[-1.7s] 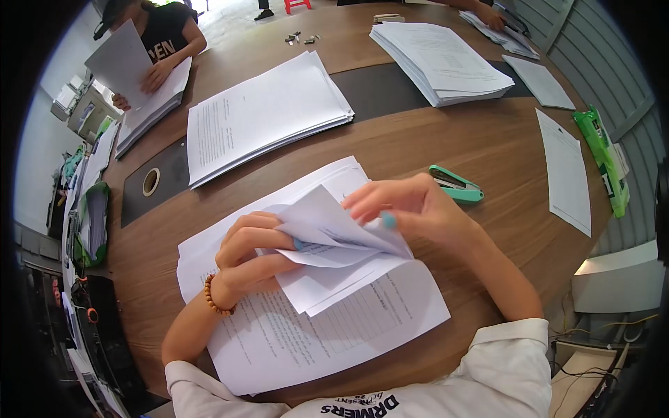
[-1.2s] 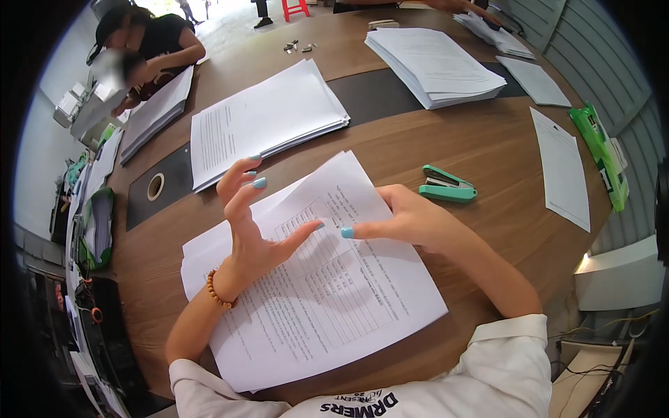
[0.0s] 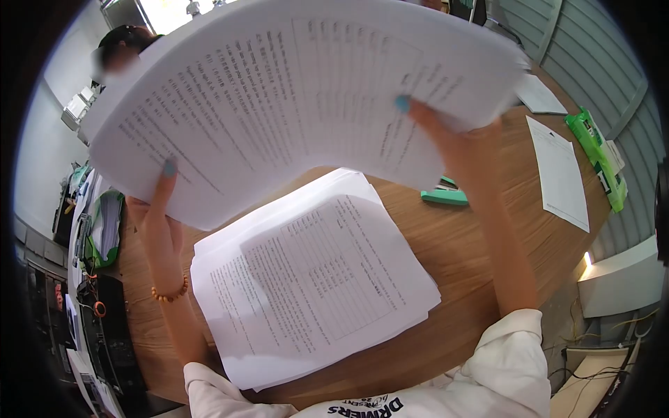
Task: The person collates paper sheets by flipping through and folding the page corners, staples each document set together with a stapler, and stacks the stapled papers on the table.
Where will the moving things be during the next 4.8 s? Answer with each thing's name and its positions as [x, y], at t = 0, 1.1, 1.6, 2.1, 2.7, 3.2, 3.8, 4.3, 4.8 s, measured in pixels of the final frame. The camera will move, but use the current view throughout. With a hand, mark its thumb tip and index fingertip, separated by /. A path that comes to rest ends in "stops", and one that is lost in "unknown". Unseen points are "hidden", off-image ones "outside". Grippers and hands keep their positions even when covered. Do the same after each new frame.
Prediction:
set of printed paper sheets: [298, 99] [313, 121] [314, 124] [316, 122] [330, 95] [618, 137] [405, 83] [607, 75] [402, 91]
left hand: [169, 175]/[151, 146] [238, 160]/[236, 141] [255, 158]/[255, 148] [245, 147]/[248, 135] [242, 148]/[236, 131] [234, 143]/[229, 130] [237, 144]/[239, 131] unknown
right hand: [398, 117]/[414, 95] [386, 142]/[387, 126] [384, 137]/[386, 126] [391, 107]/[387, 99] [399, 77]/[398, 79] [548, 76]/[529, 63] [470, 58]/[469, 56] [555, 66]/[525, 41] [474, 67]/[473, 65]

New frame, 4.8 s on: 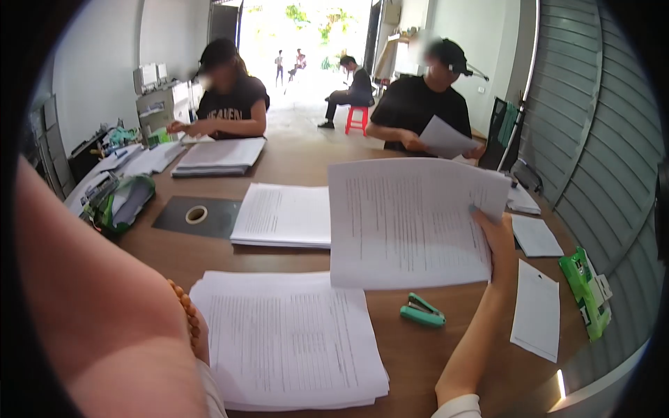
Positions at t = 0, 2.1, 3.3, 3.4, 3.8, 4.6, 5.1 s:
set of printed paper sheets: [413, 224] [565, 201] [327, 225] [327, 224] [336, 218] [334, 235] [311, 339]
right hand: [474, 215]/[475, 212] [509, 207]/[484, 191] [385, 237]/[387, 221] [386, 232]/[389, 219] [390, 225]/[392, 218] [398, 234]/[397, 229] [361, 331]/[358, 324]

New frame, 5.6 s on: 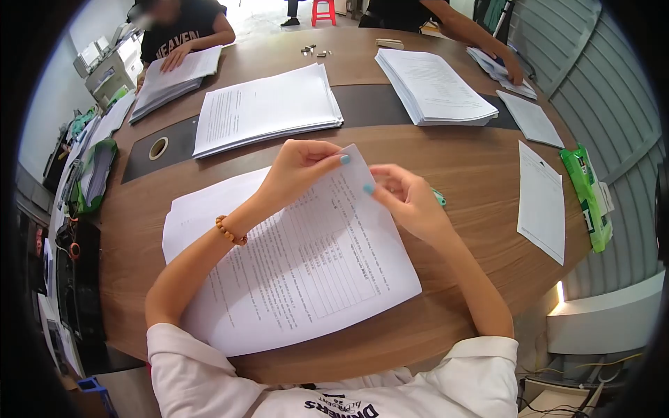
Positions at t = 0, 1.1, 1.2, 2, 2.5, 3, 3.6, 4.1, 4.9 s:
set of printed paper sheets: [298, 256] [304, 264] [304, 264] [304, 266] [309, 268] [312, 271] [310, 271] [311, 271] [349, 176]
green stapler: [439, 196] [439, 196] [439, 196] [439, 196] [414, 191] [387, 171] [376, 172] [375, 173] hidden
left hand: [344, 163]/[348, 157] [338, 175]/[353, 151] [337, 175]/[353, 153] [339, 173]/[351, 159] [341, 173]/[350, 163] [339, 176]/[350, 168] [340, 176]/[343, 157] [349, 188]/[354, 169] [271, 51]/[282, 44]
right hand: [364, 201]/[361, 184] [366, 195]/[367, 160] [366, 195]/[368, 161] [363, 179]/[364, 160] [412, 201]/[419, 177] [395, 190]/[381, 160] [381, 188]/[374, 163] [377, 188]/[376, 169] [498, 182]/[423, 148]

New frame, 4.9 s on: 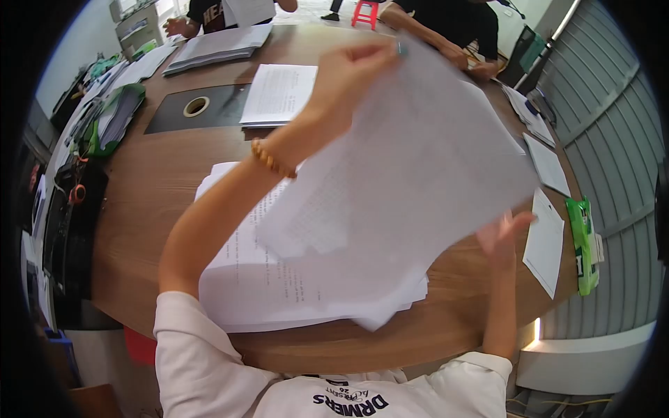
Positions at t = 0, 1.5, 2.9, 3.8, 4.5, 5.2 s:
set of printed paper sheets: [402, 183] [321, 100] stops
set of printed paper sheets: [246, 277] [246, 277] [331, 239] [328, 243] stops
left hand: [395, 54]/[397, 50] [301, 97]/[297, 91] [364, 185]/[379, 160] [359, 190]/[368, 189] stops
right hand: [535, 217]/[483, 177] [414, 127]/[409, 122] [406, 186]/[411, 188] [396, 191]/[400, 167] [392, 193]/[398, 176] [397, 187]/[391, 178]

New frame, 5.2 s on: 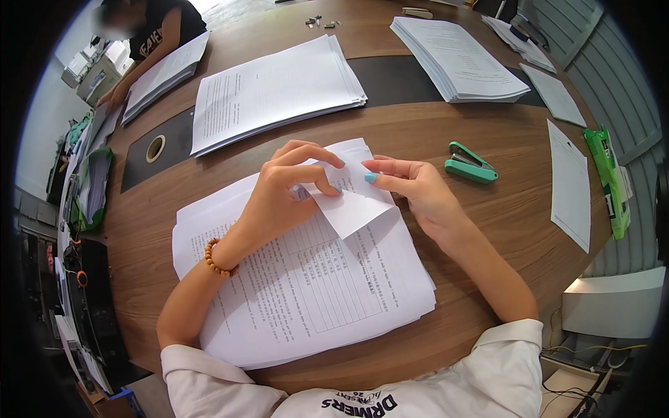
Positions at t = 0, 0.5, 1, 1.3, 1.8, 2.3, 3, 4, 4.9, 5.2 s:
left hand: [328, 199]/[333, 199] [320, 196]/[325, 193] [316, 207]/[319, 210] [319, 204]/[315, 208] [315, 207]/[313, 215] [316, 221]/[314, 228] [314, 220]/[311, 229] [314, 218]/[309, 227] [321, 239]/[315, 235] [321, 236]/[315, 234]
right hand: [373, 179]/[365, 167] [372, 188]/[368, 181] [395, 158]/[376, 164] [378, 169]/[366, 171] [397, 148]/[384, 153] [364, 197]/[367, 165] [368, 187]/[370, 148] [384, 173]/[373, 172] [379, 160]/[366, 158] [373, 180]/[369, 170]

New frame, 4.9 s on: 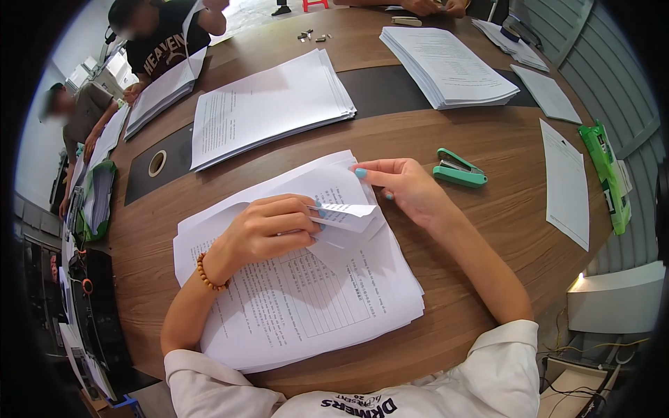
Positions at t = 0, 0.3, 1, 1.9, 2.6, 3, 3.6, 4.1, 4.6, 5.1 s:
left hand: [311, 247]/[304, 244] [311, 245]/[304, 243] [315, 234]/[328, 228] [314, 229]/[317, 226] [316, 218]/[314, 220] [316, 219]/[318, 221] [311, 222]/[311, 224] [311, 242]/[314, 238] [313, 237]/[316, 238] [294, 221]/[302, 208]
right hand: [365, 170]/[353, 169] [359, 190]/[355, 180] [348, 190]/[349, 183] [346, 197]/[344, 191] [344, 195]/[338, 189] [343, 196]/[338, 188] [347, 200]/[336, 192] [360, 187]/[357, 140] [354, 196]/[342, 196] [348, 206]/[338, 198]

